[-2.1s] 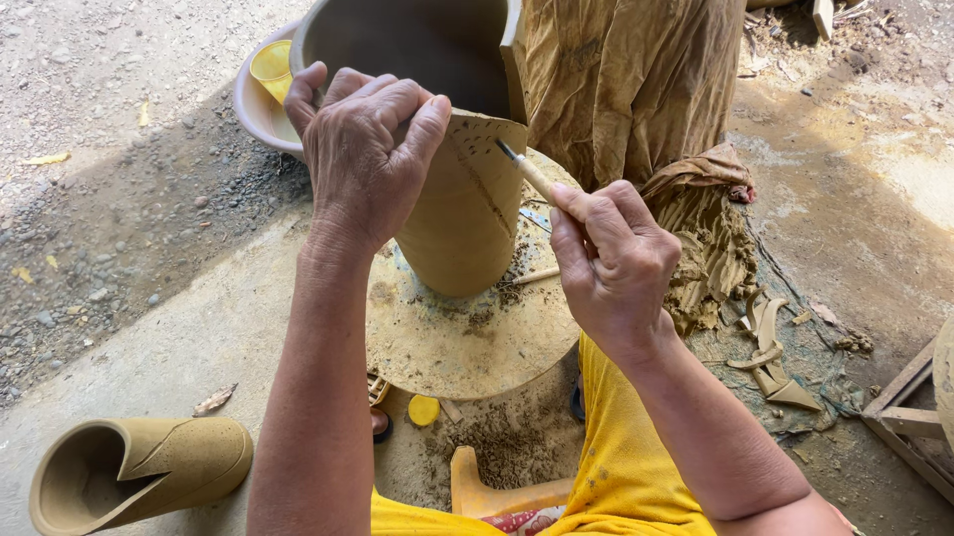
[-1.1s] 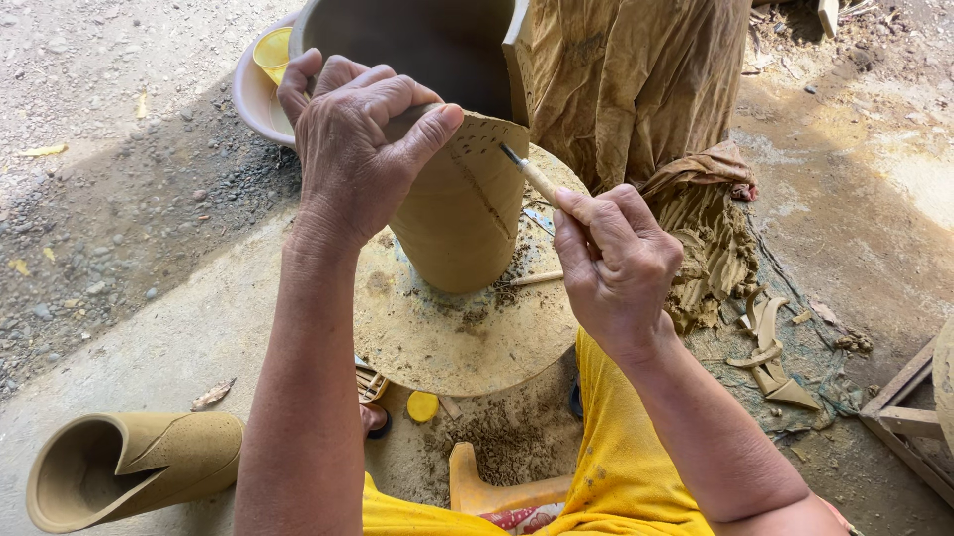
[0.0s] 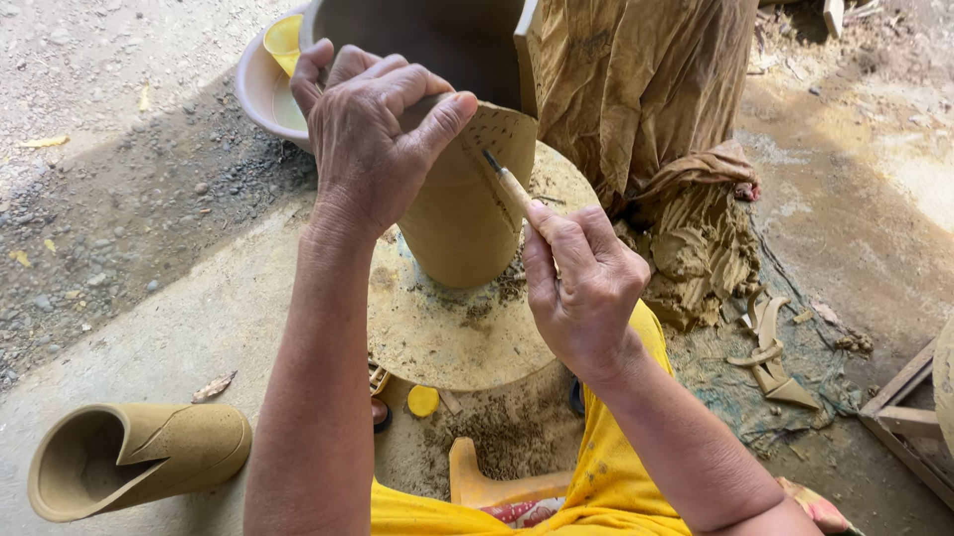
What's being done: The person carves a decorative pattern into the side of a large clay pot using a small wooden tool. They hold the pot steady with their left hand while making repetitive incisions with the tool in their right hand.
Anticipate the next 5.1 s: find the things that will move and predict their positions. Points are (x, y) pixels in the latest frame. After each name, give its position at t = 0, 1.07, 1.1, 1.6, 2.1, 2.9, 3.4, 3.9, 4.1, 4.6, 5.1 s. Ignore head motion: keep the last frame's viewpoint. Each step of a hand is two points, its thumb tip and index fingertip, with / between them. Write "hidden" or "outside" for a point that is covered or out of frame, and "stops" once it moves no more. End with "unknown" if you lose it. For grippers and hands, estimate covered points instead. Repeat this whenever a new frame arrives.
wooden-handled carving tool: (523, 199) (535, 213) (538, 213) (550, 192) (552, 182) (548, 202) (531, 202) (525, 222) (516, 227) (520, 233) (530, 224)
left hand: (479, 96)/(447, 101) (468, 102)/(441, 108) (467, 102)/(441, 107) (464, 108)/(436, 113) (461, 142)/(433, 109) (440, 165)/(433, 118) (442, 154)/(435, 112) (448, 148)/(439, 107) stops
right hand: (530, 223)/(531, 207) (549, 233)/(549, 217) (552, 232)/(552, 218) (565, 215)/(565, 201) (565, 203)/(567, 188) (564, 226)/(569, 211) (543, 229)/(547, 214) (537, 246)/(539, 235) (526, 251)/(527, 240) (528, 256)/(530, 243) (536, 251)/(540, 241)

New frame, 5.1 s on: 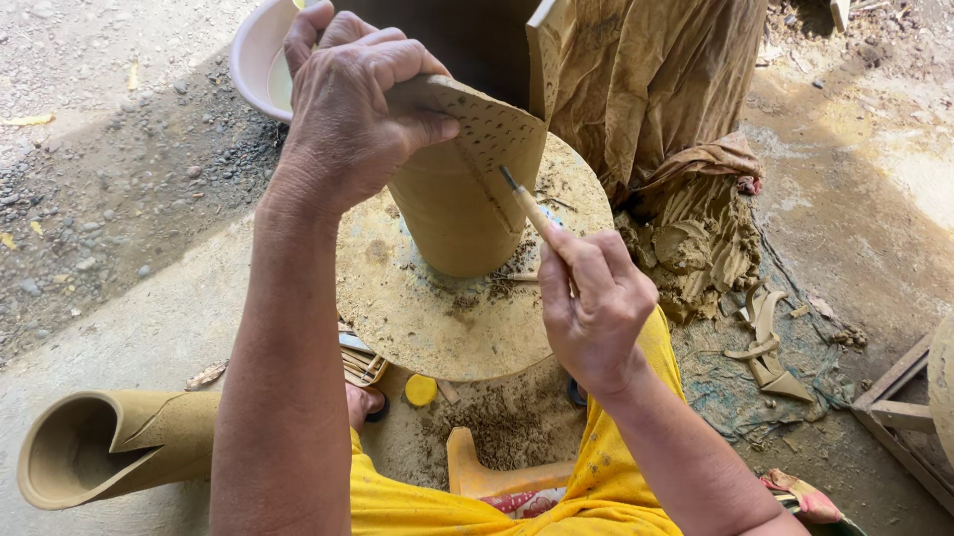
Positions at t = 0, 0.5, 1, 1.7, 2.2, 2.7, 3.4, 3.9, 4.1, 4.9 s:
wooden-handled carving tool: (537, 213) (545, 201) (533, 214) (531, 224) (531, 236) (540, 215) (543, 202) (548, 194) (561, 184) (556, 195)
left hand: (459, 135)/(445, 91) (451, 137)/(438, 88) (448, 137)/(435, 92) (451, 134)/(439, 88) (451, 137)/(442, 91) (454, 149)/(436, 92) (454, 147)/(447, 100) (445, 147)/(438, 98) (442, 149)/(436, 102) (432, 154)/(421, 110)
right hand: (543, 240)/(547, 230) (555, 225)/(558, 213) (539, 234)/(541, 221) (540, 248)/(543, 238) (541, 253)/(543, 239) (549, 232)/(549, 220) (551, 223)/(555, 207) (562, 215)/(563, 200) (576, 203)/(575, 189) (569, 213)/(568, 199)

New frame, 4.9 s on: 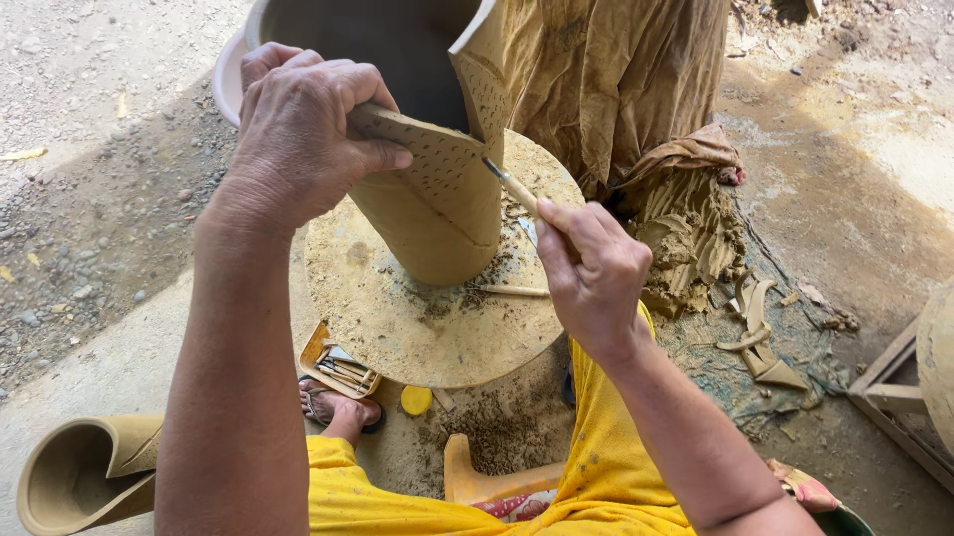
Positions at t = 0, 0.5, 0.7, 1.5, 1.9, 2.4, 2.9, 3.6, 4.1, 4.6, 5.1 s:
wooden-handled carving tool: (528, 199) (523, 211) (514, 210) (511, 237) (512, 234) (504, 237) (509, 240) (506, 247) (507, 252) (515, 256) (516, 253)
left hand: (404, 166)/(389, 124) (404, 164)/(389, 116) (404, 164)/(393, 120) (412, 160)/(405, 111) (429, 153)/(420, 108) (441, 146)/(423, 98) (441, 144)/(423, 100) (436, 141)/(421, 98) (430, 144)/(416, 98) (428, 149)/(414, 104) (425, 154)/(412, 106)
right hand: (541, 216)/(539, 203) (537, 227)/(535, 214) (526, 224)/(525, 211) (524, 252)/(523, 241) (523, 250)/(522, 241) (516, 251)/(516, 247) (515, 253)/(517, 248) (513, 260)/(513, 255) (517, 271)/(517, 264) (524, 268)/(524, 264) (524, 264)/(525, 258)

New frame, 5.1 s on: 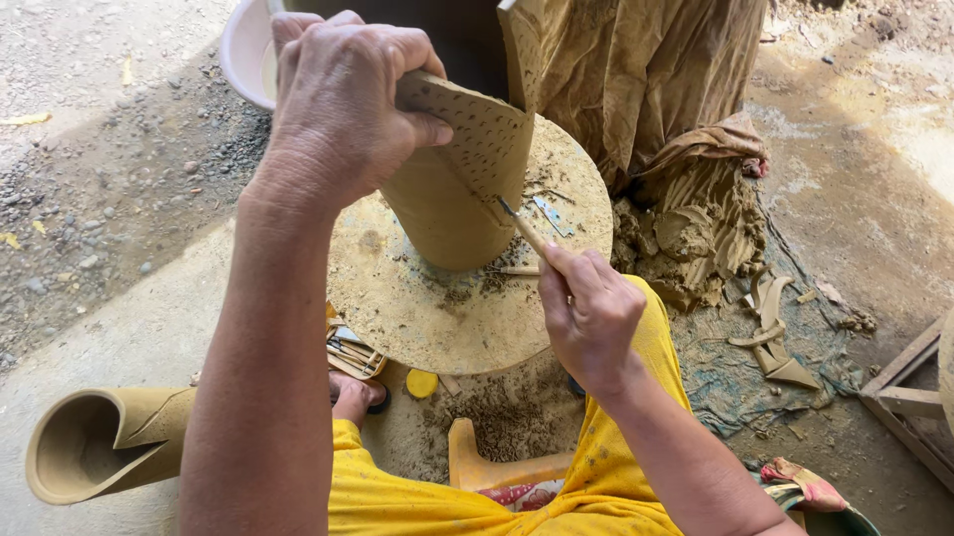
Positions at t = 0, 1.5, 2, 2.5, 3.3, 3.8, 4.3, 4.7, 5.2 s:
wooden-handled carving tool: (534, 240) (525, 225) (525, 220) (532, 218) (544, 223) (527, 218) (529, 209) (532, 200) (547, 201)
left hand: (445, 132)/(434, 80) (433, 140)/(423, 86) (443, 155)/(423, 97) (486, 94)/(423, 88) (452, 134)/(443, 104) (454, 140)/(445, 104) (441, 146)/(434, 110) (434, 147)/(429, 117) (429, 146)/(422, 110)
right hand: (541, 251)/(543, 245) (533, 238)/(533, 234) (532, 234)/(531, 228) (540, 234)/(544, 222) (555, 239)/(555, 233) (536, 236)/(535, 228) (538, 227)/(538, 215) (543, 220)/(544, 209) (560, 218)/(560, 212)

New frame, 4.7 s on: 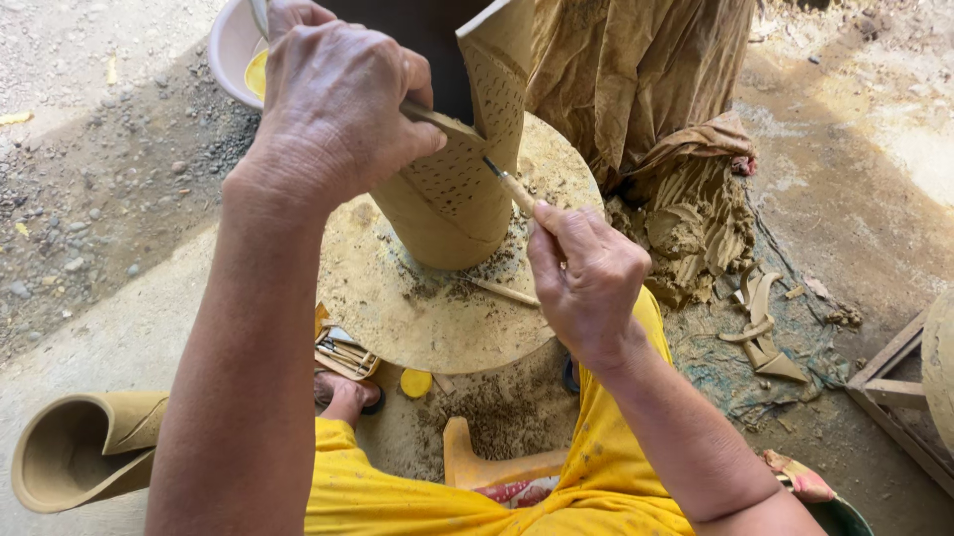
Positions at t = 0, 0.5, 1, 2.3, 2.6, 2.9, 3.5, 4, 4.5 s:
wooden-handled carving tool: (525, 199) (540, 200) (535, 218) (520, 231) (521, 236) (518, 237) (511, 230) (546, 191) (543, 198)
left hand: (427, 146)/(422, 116) (422, 145)/(414, 109) (424, 147)/(416, 110) (425, 138)/(420, 107) (427, 141)/(421, 107) (429, 140)/(419, 105) (433, 138)/(422, 104) (417, 141)/(410, 107) (404, 146)/(401, 115)
right hand: (536, 219)/(537, 208) (553, 217)/(553, 211) (546, 232)/(547, 227) (528, 247)/(529, 246) (531, 249)/(530, 246) (521, 249)/(525, 242) (518, 244)/(520, 241) (558, 209)/(560, 201) (559, 213)/(559, 207)

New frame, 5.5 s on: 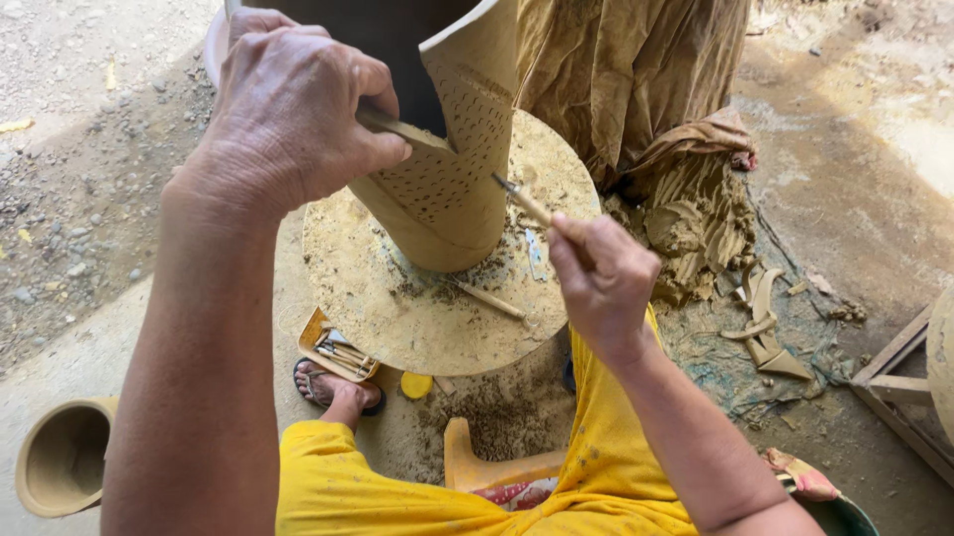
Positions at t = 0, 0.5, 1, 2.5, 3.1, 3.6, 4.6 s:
wooden-handled carving tool: (538, 211) (537, 193) (543, 178) (500, 235) (514, 229) (513, 220) (528, 191)
left hand: (389, 155)/(384, 122) (386, 156)/(395, 122) (383, 163)/(384, 119) (377, 157)/(380, 117) (381, 173)/(356, 130) (364, 179)/(356, 132) (364, 184)/(364, 136)
right hand: (553, 227)/(550, 226) (558, 209)/(556, 204) (560, 195)/(560, 189) (510, 251)/(508, 248) (528, 241)/(525, 236) (527, 233)/(525, 230) (540, 200)/(539, 194)

